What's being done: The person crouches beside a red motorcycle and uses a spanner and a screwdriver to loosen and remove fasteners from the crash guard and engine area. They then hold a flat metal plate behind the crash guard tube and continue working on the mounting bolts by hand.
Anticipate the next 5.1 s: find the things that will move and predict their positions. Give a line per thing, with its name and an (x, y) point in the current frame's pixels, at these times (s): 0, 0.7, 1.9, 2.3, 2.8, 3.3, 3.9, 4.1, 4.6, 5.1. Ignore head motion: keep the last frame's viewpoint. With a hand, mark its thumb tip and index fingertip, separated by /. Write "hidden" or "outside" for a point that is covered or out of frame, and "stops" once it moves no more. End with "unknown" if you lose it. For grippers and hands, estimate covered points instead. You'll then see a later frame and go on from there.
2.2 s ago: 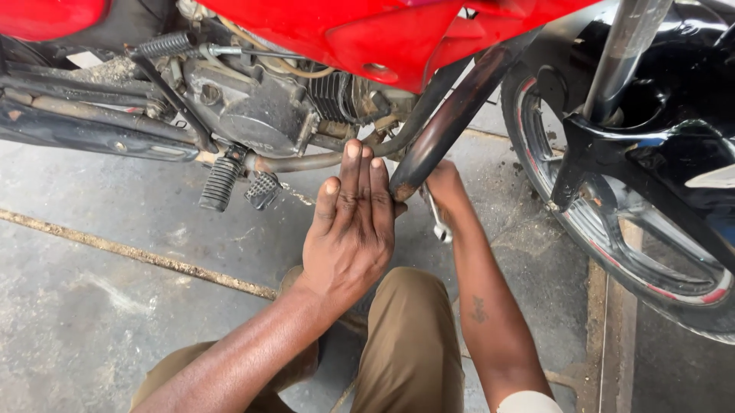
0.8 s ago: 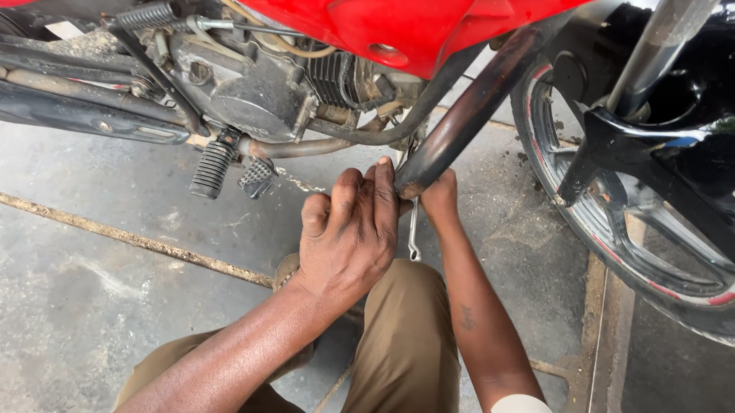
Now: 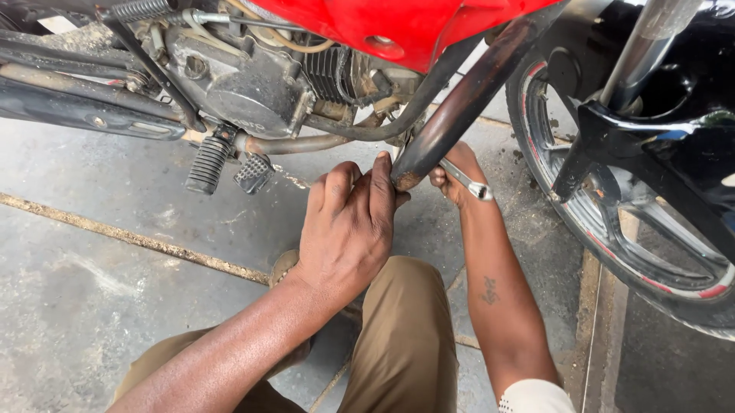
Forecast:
silver ring spanner: (459, 177) (454, 187) (464, 177) (433, 220) (413, 205) (422, 214) (423, 216) (449, 225) (440, 204) (440, 204)
left hand: (395, 199)/(379, 152) (394, 204)/(388, 161) stops
right hand: (431, 138)/(426, 149) (425, 149)/(421, 152) (423, 135)/(419, 143) (418, 164)/(416, 159) (410, 170)/(412, 163) (418, 161)/(415, 160) (419, 161)/(416, 166) (433, 177)/(436, 168) (426, 145)/(423, 134) (420, 138)/(423, 131)

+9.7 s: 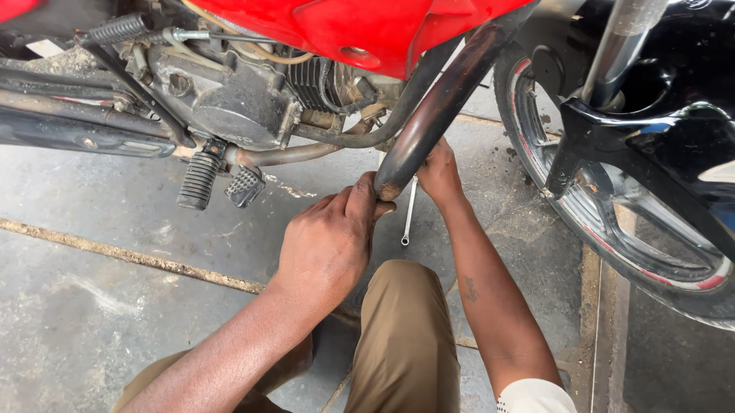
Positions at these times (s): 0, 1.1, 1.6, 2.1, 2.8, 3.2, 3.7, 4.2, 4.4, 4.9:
pale grey notched plate: hidden (408, 216) (476, 342) hidden hidden hidden hidden hidden outside outside
left hand: (377, 212)/(369, 176) (377, 215)/(370, 176) (373, 217)/(370, 178) (368, 216)/(367, 176) (375, 211)/(360, 177) (377, 212)/(362, 179) (341, 255)/(367, 233) (398, 303)/(404, 277) (449, 314)/(454, 311) unknown
right hand: (410, 155)/(410, 139) (416, 213)/(428, 218) (501, 363)/(508, 364) unknown

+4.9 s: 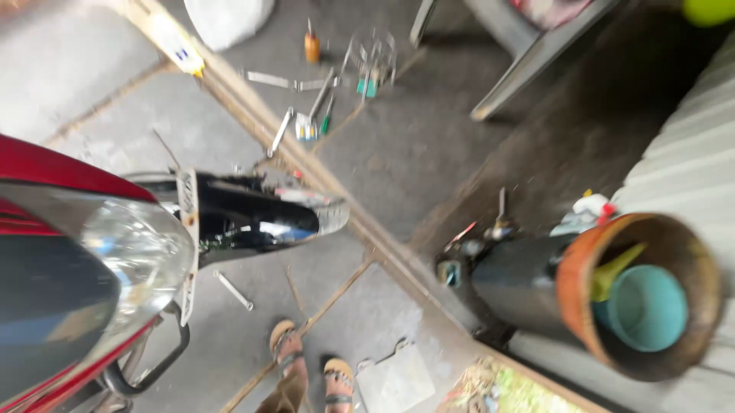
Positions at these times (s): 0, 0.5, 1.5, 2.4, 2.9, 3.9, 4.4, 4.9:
flat dark rectangular plate: (147, 155) (147, 155) (147, 155) (147, 155) (150, 217) (134, 124) (178, 69) (244, 192)
green-handled screwdriver: (327, 116) (327, 116) (327, 116) (327, 116) (324, 144) hidden hidden (311, 53)

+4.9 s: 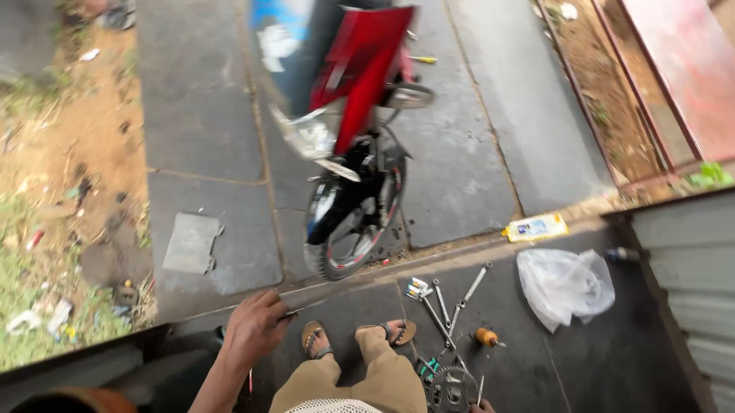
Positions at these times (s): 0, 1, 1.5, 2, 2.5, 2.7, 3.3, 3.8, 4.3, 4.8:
flat dark rectangular plate: (286, 315) outside outside (200, 77) (285, 119) (274, 114) (292, 127) (303, 123) (320, 121) (322, 119)
green-handled screwdriver: (479, 394) (296, 226) (199, 138) (242, 140) (302, 149) (299, 141) (302, 166) (286, 153) stops
left hand: (294, 323)/(289, 317) (112, 124)/(113, 123) (157, 21)/(155, 32) (235, 92)/(244, 85) (260, 149)/(281, 126) (279, 138)/(293, 128) (281, 133)/(286, 128) (308, 135)/(300, 130) (318, 127)/(314, 127) (320, 130)/(324, 125)
right hand: (474, 388)/(477, 387) (180, 179)/(197, 174) (166, 114)/(197, 104) (240, 146)/(242, 151) (302, 143)/(300, 149) (303, 132)/(304, 141) (326, 150)/(325, 161) (322, 151)/(310, 157) (326, 146)/(317, 145) (334, 143)/(329, 135)

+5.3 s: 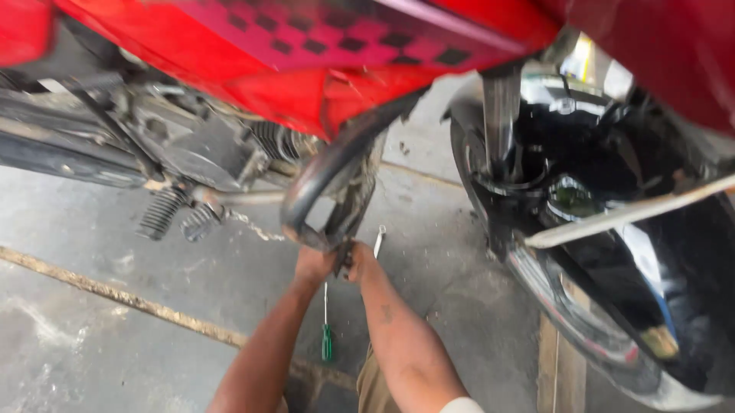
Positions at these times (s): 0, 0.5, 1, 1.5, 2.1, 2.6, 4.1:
flat dark rectangular plate: (348, 226) (352, 226) (354, 222) (348, 207) (339, 199) (340, 195) hidden
left hand: (341, 239)/(331, 232) (347, 231)/(334, 217) (341, 223)/(334, 209) (337, 224)/(329, 218) (339, 218)/(333, 218) (343, 226)/(336, 205) (333, 222)/(329, 203)
right hand: (351, 237)/(339, 245) (365, 224)/(357, 226) (375, 243)/(366, 253) (351, 235)/(339, 231) (345, 236)/(334, 236) (341, 228)/(333, 222) (338, 233)/(336, 222)

